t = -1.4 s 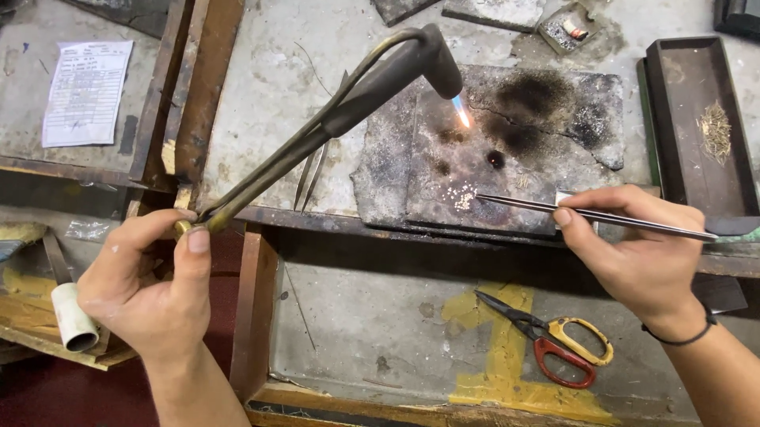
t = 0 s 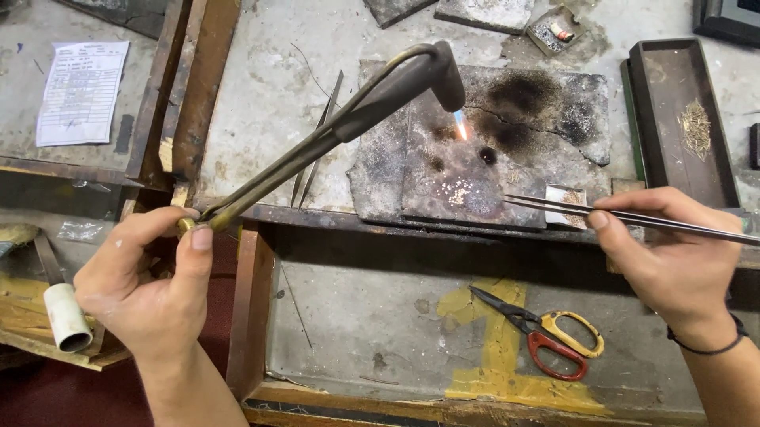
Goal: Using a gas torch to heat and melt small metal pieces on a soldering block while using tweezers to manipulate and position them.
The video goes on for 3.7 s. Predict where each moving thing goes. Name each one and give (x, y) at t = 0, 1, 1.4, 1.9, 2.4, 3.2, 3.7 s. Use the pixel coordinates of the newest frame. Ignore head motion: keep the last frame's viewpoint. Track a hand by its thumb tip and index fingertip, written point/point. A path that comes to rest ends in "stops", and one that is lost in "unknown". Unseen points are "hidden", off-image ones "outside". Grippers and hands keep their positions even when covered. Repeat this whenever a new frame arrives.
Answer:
brass gas torch with dark sleeve: (332, 132) (352, 156) (365, 165) (369, 169) (364, 172) (364, 176) (359, 178)
long steel tweezers: (632, 218) (630, 257) (593, 257) stops
left hand: (197, 223)/(186, 214) (216, 230)/(204, 219) (233, 228)/(222, 219) (238, 230)/(225, 226) (230, 233)/(218, 224) (230, 237)/(217, 224) (250, 244)/(213, 227)
right hand: (595, 210)/(605, 203) (602, 245)/(612, 240) (571, 249)/(580, 247) stops

